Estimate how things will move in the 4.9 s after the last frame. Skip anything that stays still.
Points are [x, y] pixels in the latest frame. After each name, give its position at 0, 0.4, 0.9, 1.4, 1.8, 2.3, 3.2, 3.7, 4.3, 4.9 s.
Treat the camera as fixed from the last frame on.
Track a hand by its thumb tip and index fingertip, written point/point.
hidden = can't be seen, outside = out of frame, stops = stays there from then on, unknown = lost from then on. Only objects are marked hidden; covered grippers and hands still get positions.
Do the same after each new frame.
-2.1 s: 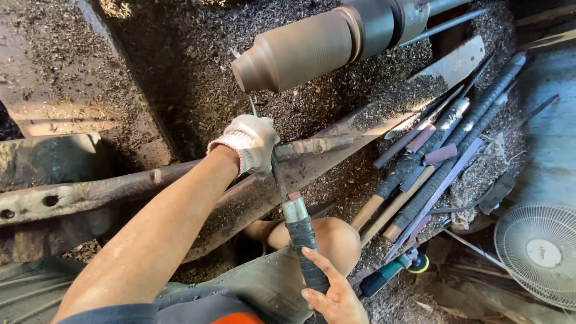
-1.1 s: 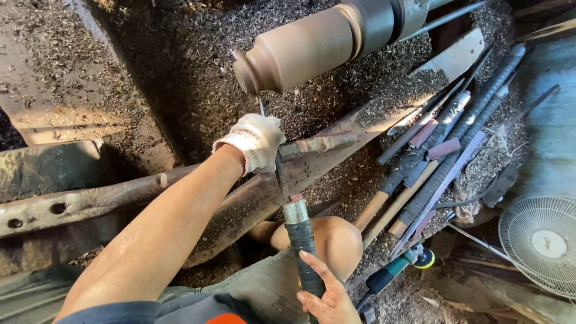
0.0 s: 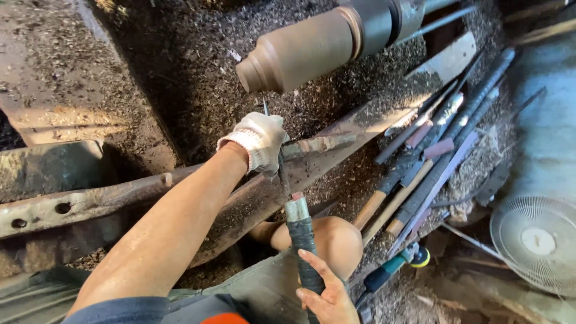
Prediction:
left hand: [267, 174]/[261, 147] [265, 176]/[259, 146] [265, 177]/[260, 147] [266, 181]/[263, 148] [262, 177]/[257, 147] [270, 156]/[269, 143] [267, 164]/[260, 153] [267, 171]/[261, 153] [271, 164]/[263, 152] [270, 167]/[261, 151]
right hand: [297, 293]/[302, 255] [304, 289]/[305, 253] [308, 288]/[311, 248] [303, 291]/[306, 252] [311, 286]/[311, 247] [304, 295]/[311, 251] [306, 296]/[311, 256] [314, 292]/[316, 250] [296, 305]/[307, 260] [304, 298]/[310, 258]

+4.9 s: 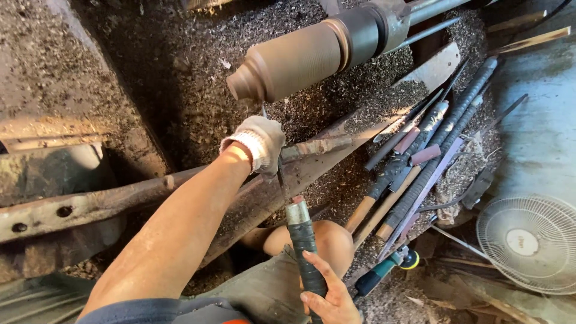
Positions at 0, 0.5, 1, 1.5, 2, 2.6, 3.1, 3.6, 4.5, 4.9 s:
woodturning chisel with black wrapped handle: [297, 212] [298, 208] [290, 211] [291, 209] [297, 205] [291, 208] [297, 203] [302, 196] [295, 207] [294, 211]
left hand: [265, 167]/[256, 152] [262, 172]/[255, 155] [263, 168]/[258, 146] [259, 170]/[252, 151] [264, 176]/[255, 150] [264, 176]/[259, 146] [262, 173]/[252, 150] [259, 171]/[252, 150] [264, 179]/[252, 148] [263, 178]/[257, 149]
right hand: [301, 296]/[306, 256] [309, 290]/[311, 249] [290, 294]/[298, 253] [296, 290]/[301, 251] [312, 285]/[311, 242] [295, 292]/[300, 252] [310, 284]/[310, 245] [328, 272]/[322, 235] [305, 290]/[307, 251] [300, 294]/[304, 254]

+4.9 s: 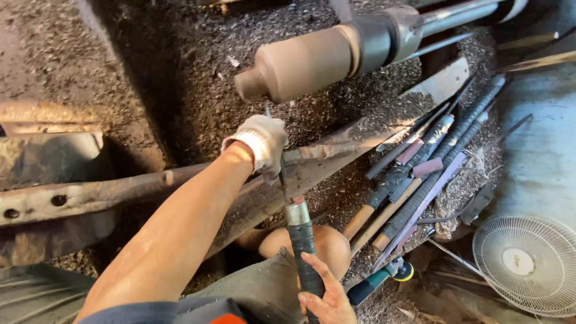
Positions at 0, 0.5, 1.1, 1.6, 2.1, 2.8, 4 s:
woodturning chisel with black wrapped handle: [297, 212] [299, 204] [302, 200] [296, 210] [295, 209] [300, 205] [297, 211]
left hand: [269, 178]/[264, 149] [262, 169]/[254, 148] [256, 167]/[250, 152] [267, 175]/[256, 150] [263, 175]/[253, 150] [255, 173]/[246, 154] [267, 176]/[259, 147]
right hand: [299, 297]/[304, 257] [315, 283]/[314, 246] [324, 278]/[321, 240] [304, 292]/[307, 253] [303, 290]/[306, 252] [324, 281]/[320, 243] [306, 293]/[310, 254]

